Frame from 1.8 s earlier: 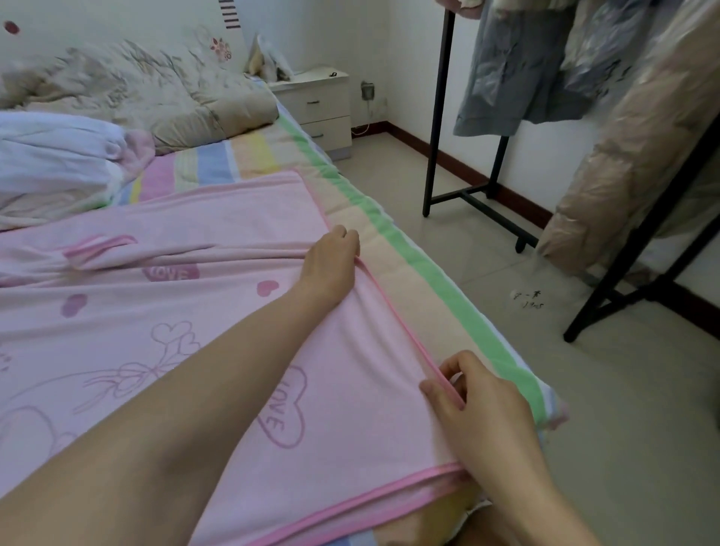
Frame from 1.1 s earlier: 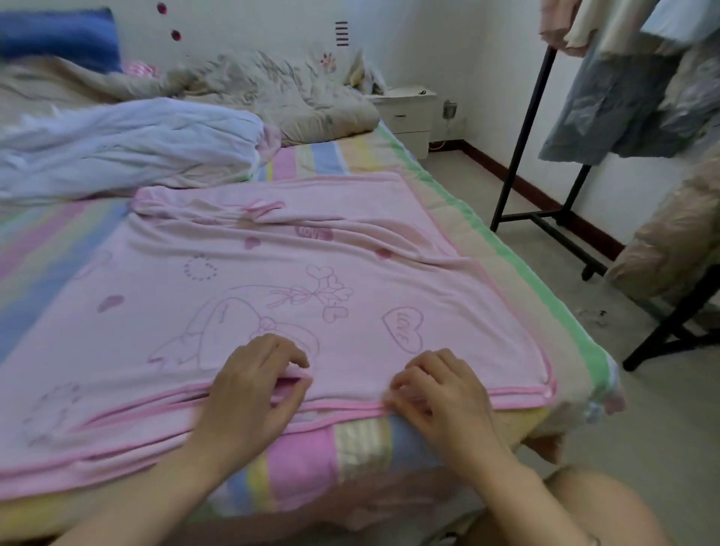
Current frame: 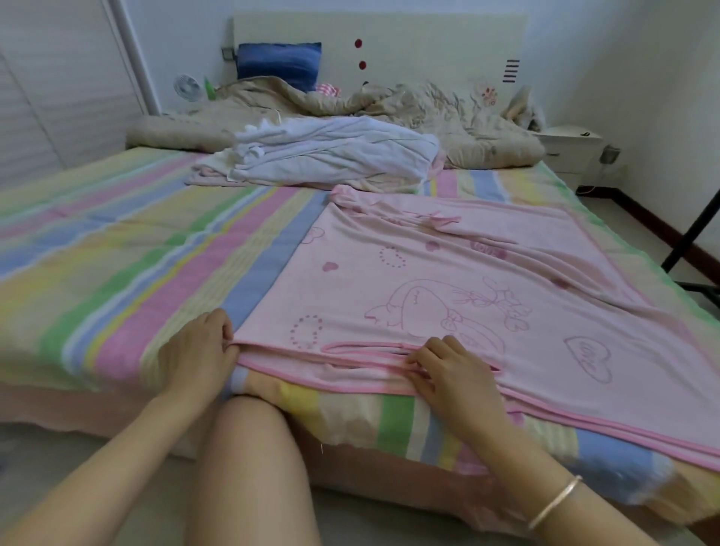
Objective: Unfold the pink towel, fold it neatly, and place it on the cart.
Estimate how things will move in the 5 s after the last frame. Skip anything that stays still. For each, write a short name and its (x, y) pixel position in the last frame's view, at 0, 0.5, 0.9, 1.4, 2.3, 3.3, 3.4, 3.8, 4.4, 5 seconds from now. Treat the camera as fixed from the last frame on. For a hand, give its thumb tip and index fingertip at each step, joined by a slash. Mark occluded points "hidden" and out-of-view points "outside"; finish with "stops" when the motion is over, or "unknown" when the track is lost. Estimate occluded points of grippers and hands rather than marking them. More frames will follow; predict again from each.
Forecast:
pink towel with heart prints: (456, 298) (445, 295) (456, 299) (462, 300) (455, 291) (447, 283) (448, 291) (446, 291) (452, 289) (472, 252)
left hand: (226, 352)/(225, 341) (205, 373)/(202, 367) (373, 397)/(384, 383) (476, 419)/(488, 410) (551, 337)/(541, 343) (468, 223)/(466, 204) (472, 237)/(471, 221) (499, 254)/(501, 249) (499, 230)/(500, 227) (488, 208)/(472, 215)
right hand: (408, 373)/(416, 369) (418, 388)/(418, 384) (555, 423)/(545, 396) (681, 435)/(672, 427) (703, 382)/(703, 358) (562, 226)/(567, 240) (558, 234)/(559, 248) (586, 256)/(585, 247) (560, 221)/(556, 218) (515, 205)/(519, 208)

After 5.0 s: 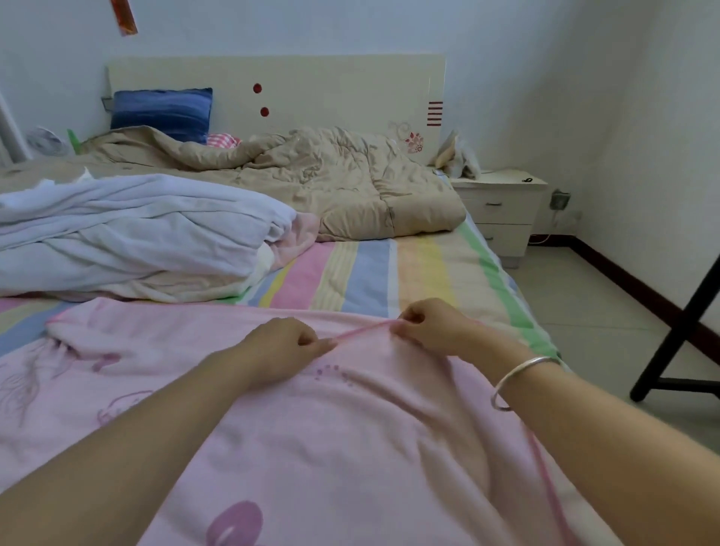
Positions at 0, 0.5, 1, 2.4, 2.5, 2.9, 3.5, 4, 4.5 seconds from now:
pink towel with heart prints: (292, 450) (345, 428) (360, 448) outside (119, 538) (131, 441) (113, 417) (135, 418) (185, 410)
left hand: (333, 341)/(299, 358) (322, 312)/(306, 322) (325, 312)/(330, 307) (21, 485)/(53, 428) (17, 434)/(43, 394) (37, 344)/(49, 330) (53, 328)/(52, 351) (46, 331)/(40, 349) (126, 312)/(146, 301)
right hand: (392, 326)/(398, 332) (463, 323)/(475, 327) (468, 323)/(485, 333) (246, 434)/(299, 391) (214, 386)/(267, 355) (104, 317)/(111, 302) (100, 262)/(105, 277) (129, 293)/(129, 280) (228, 311)/(241, 319)

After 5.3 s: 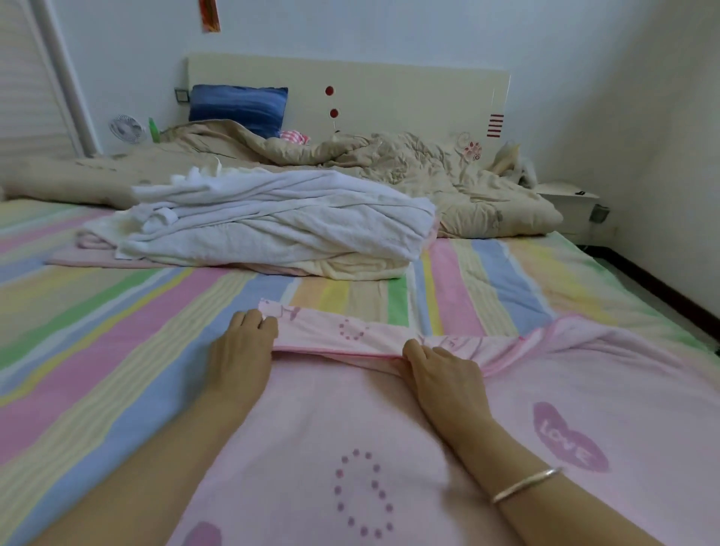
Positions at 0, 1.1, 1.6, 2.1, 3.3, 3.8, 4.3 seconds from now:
pink towel with heart prints: (394, 433) outside hidden hidden outside outside outside

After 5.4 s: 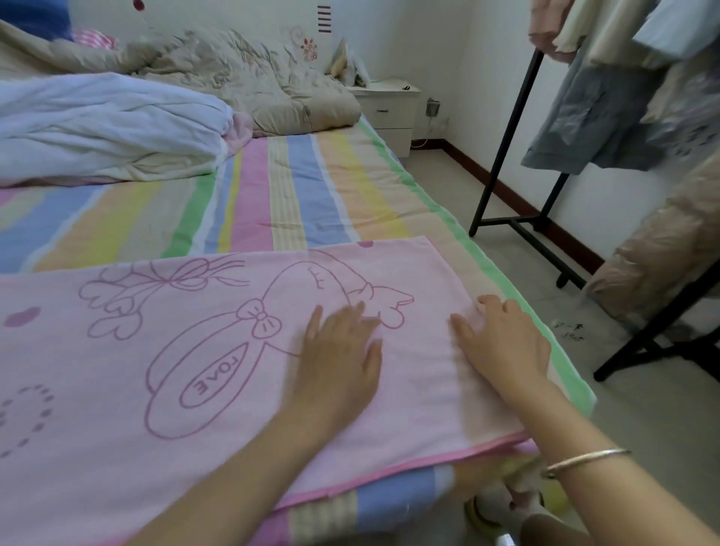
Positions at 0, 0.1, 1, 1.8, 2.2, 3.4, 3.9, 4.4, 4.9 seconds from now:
pink towel with heart prints: (231, 371) (232, 378) (110, 403) (93, 406) (101, 403) (242, 376) (234, 381) (68, 404) (88, 397)
left hand: (374, 342)/(377, 320) (395, 374)/(389, 337) (132, 343)/(147, 344) (26, 354)/(34, 341) outside (215, 294)/(240, 278) (169, 355)/(152, 382) (51, 324)/(35, 287) outside
right hand: (459, 311)/(484, 303) (461, 317)/(493, 323) (184, 353)/(190, 352) (124, 379)/(107, 361) (46, 419)/(76, 374) (299, 346)/(294, 333) (302, 320)/(327, 307) (194, 385)/(228, 378) (239, 314)/(252, 298)

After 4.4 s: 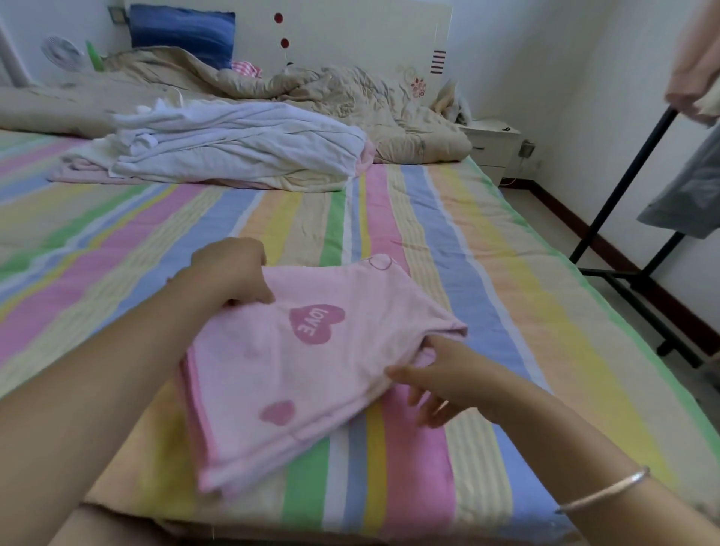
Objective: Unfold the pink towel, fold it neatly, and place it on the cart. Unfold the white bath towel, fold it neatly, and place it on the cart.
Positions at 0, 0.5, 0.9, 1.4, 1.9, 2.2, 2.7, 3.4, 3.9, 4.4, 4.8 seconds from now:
pink towel with heart prints: (309, 360) (300, 359) (297, 364) (172, 385) outside hidden hidden hidden hidden hidden hidden
left hand: (273, 298)/(260, 267) (213, 346)/(173, 345) (242, 362)/(217, 342) (131, 357)/(107, 342) outside unknown
right hand: (388, 368)/(403, 369) (394, 317)/(399, 306) (390, 308)/(399, 281) (274, 323)/(293, 304) outside outside outside outside outside (154, 252)/(156, 222) (254, 209)/(258, 184)

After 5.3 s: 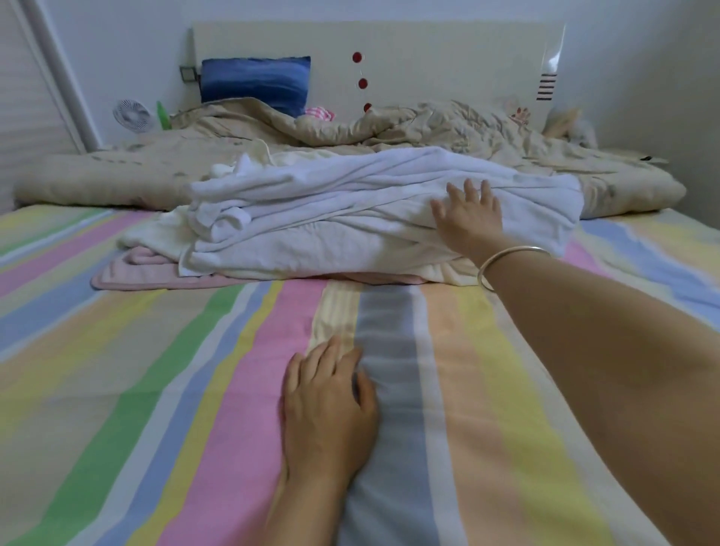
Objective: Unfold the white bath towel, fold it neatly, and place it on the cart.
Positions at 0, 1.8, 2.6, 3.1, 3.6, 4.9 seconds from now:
white bath towel: (371, 234) (477, 380) outside (472, 477) (400, 418) outside
pale lavender-white towel: (354, 182) (354, 182) (354, 182) (375, 229) (340, 179) (339, 179)
left hand: (358, 373)/(357, 356) (271, 356)/(324, 380) outside (363, 309)/(327, 225) (269, 239)/(270, 186) outside/(7, 512)
right hand: (437, 201)/(453, 183) (569, 363)/(556, 345) outside/(512, 533) (356, 382)/(403, 328) (369, 386)/(399, 330) outside/(680, 500)

